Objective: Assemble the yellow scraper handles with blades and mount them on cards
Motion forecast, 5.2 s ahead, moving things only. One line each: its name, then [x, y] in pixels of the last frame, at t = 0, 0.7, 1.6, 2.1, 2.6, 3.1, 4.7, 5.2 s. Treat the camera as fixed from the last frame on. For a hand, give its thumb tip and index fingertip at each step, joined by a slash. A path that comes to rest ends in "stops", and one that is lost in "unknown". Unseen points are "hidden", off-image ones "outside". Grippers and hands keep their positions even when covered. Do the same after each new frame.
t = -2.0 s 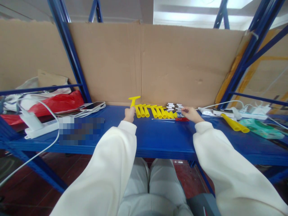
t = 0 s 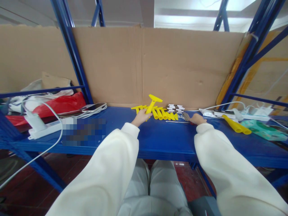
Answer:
yellow scraper handle: [151, 106] [156, 114] [156, 115] [158, 115] [158, 116] [160, 116] [160, 118] [151, 118]
metal scraper blade: [186, 116] [187, 115] [165, 108] [168, 111] [169, 111] [172, 109] [174, 114] [167, 113]
left hand: [152, 115]/[150, 115] [153, 121]/[152, 122] [155, 121]/[152, 122] [155, 122]/[153, 122] [155, 122]/[154, 122] [156, 122]/[155, 122] [156, 124]/[154, 124] [156, 119]/[161, 111]
right hand: [186, 119]/[189, 119] [187, 115]/[190, 116] [168, 111]/[170, 112] [170, 114]/[172, 116] [168, 114]/[170, 111] [169, 110]/[173, 108] [169, 113]/[172, 113] [163, 112]/[167, 114]

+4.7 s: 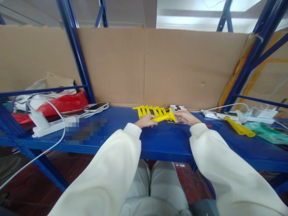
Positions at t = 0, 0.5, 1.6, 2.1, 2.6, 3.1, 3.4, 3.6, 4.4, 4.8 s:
yellow scraper handle: [162, 118] [153, 119] [151, 121] [153, 122] [152, 121] [150, 121] stops
metal scraper blade: [175, 115] [169, 114] [165, 116] [169, 119] [166, 116] [163, 116] stops
yellow blade clamp plate: hidden hidden hidden hidden hidden hidden hidden hidden [173, 115] [177, 109]
left hand: [157, 124]/[156, 125] [157, 119]/[163, 111] [158, 120]/[165, 116] [161, 121]/[168, 117] [160, 120]/[166, 115] [158, 119]/[163, 115] stops
right hand: [171, 113]/[173, 113] [164, 113]/[168, 114] [161, 120]/[168, 121] [163, 111]/[169, 116] [170, 109]/[172, 113] [180, 113]/[178, 115] [181, 113]/[179, 113] [177, 114]/[175, 116] [174, 117]/[174, 118] [180, 107]/[179, 109]

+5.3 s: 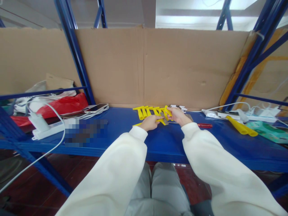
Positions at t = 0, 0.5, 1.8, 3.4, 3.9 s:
yellow blade clamp plate: [167, 112] [165, 114] [163, 118] [163, 121] [165, 124]
left hand: [158, 122]/[163, 117] [158, 122]/[159, 110] [159, 121]/[164, 116] [158, 123]/[163, 118] [160, 125]/[165, 122]
right hand: [163, 106]/[165, 108] [163, 111]/[165, 113] [178, 108]/[177, 108] [179, 117]/[179, 116] [164, 118]/[164, 119]

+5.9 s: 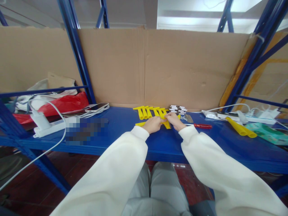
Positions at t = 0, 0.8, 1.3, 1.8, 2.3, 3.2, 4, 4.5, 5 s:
yellow blade clamp plate: [166, 124] [162, 115] stops
left hand: [161, 124]/[166, 122] [157, 118]/[161, 113] [156, 118]/[158, 111] stops
right hand: [165, 117]/[164, 117] [161, 116]/[162, 117] [162, 117]/[162, 117] [161, 116]/[162, 117] [180, 112]/[178, 113] [187, 118]/[186, 120] [187, 118]/[186, 119] [187, 119]/[186, 120] [184, 117]/[185, 117]

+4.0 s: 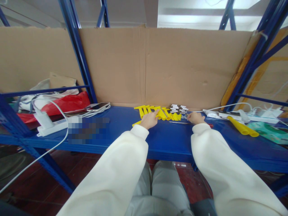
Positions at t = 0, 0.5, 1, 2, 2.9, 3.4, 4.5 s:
yellow scraper handle: [148, 120] [149, 120] [149, 120] [155, 118] [153, 116] [154, 118] [151, 117]
yellow blade clamp plate: [161, 113] [161, 113] [161, 113] [163, 108] [161, 106] [162, 107] [155, 107]
left hand: [157, 117]/[158, 110] [156, 117]/[158, 110] [157, 117]/[159, 110] [162, 115]/[161, 114] [162, 114]/[159, 112] [161, 114]/[161, 113] [156, 114]/[155, 113]
right hand: [188, 117]/[187, 119] [188, 118]/[187, 119] [185, 116]/[186, 116] [167, 111]/[168, 113] [166, 109]/[168, 112] [165, 110]/[167, 109] unknown

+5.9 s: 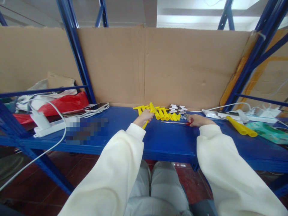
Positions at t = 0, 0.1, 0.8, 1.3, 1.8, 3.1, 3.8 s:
red-handled screwdriver: [186, 123] [185, 122] [181, 117] [181, 117] [181, 117] [177, 119] [176, 120]
left hand: [153, 115]/[155, 114] [153, 114]/[154, 114] [153, 115]/[153, 114] [155, 114]/[153, 113] [153, 116]/[153, 114] [151, 115]/[151, 114] [149, 116]/[149, 116]
right hand: [190, 126]/[189, 123] [189, 126]/[188, 123] [181, 120]/[182, 120] [180, 120]/[182, 119] [180, 120]/[181, 120] [173, 123]/[178, 124] [173, 125]/[177, 121]

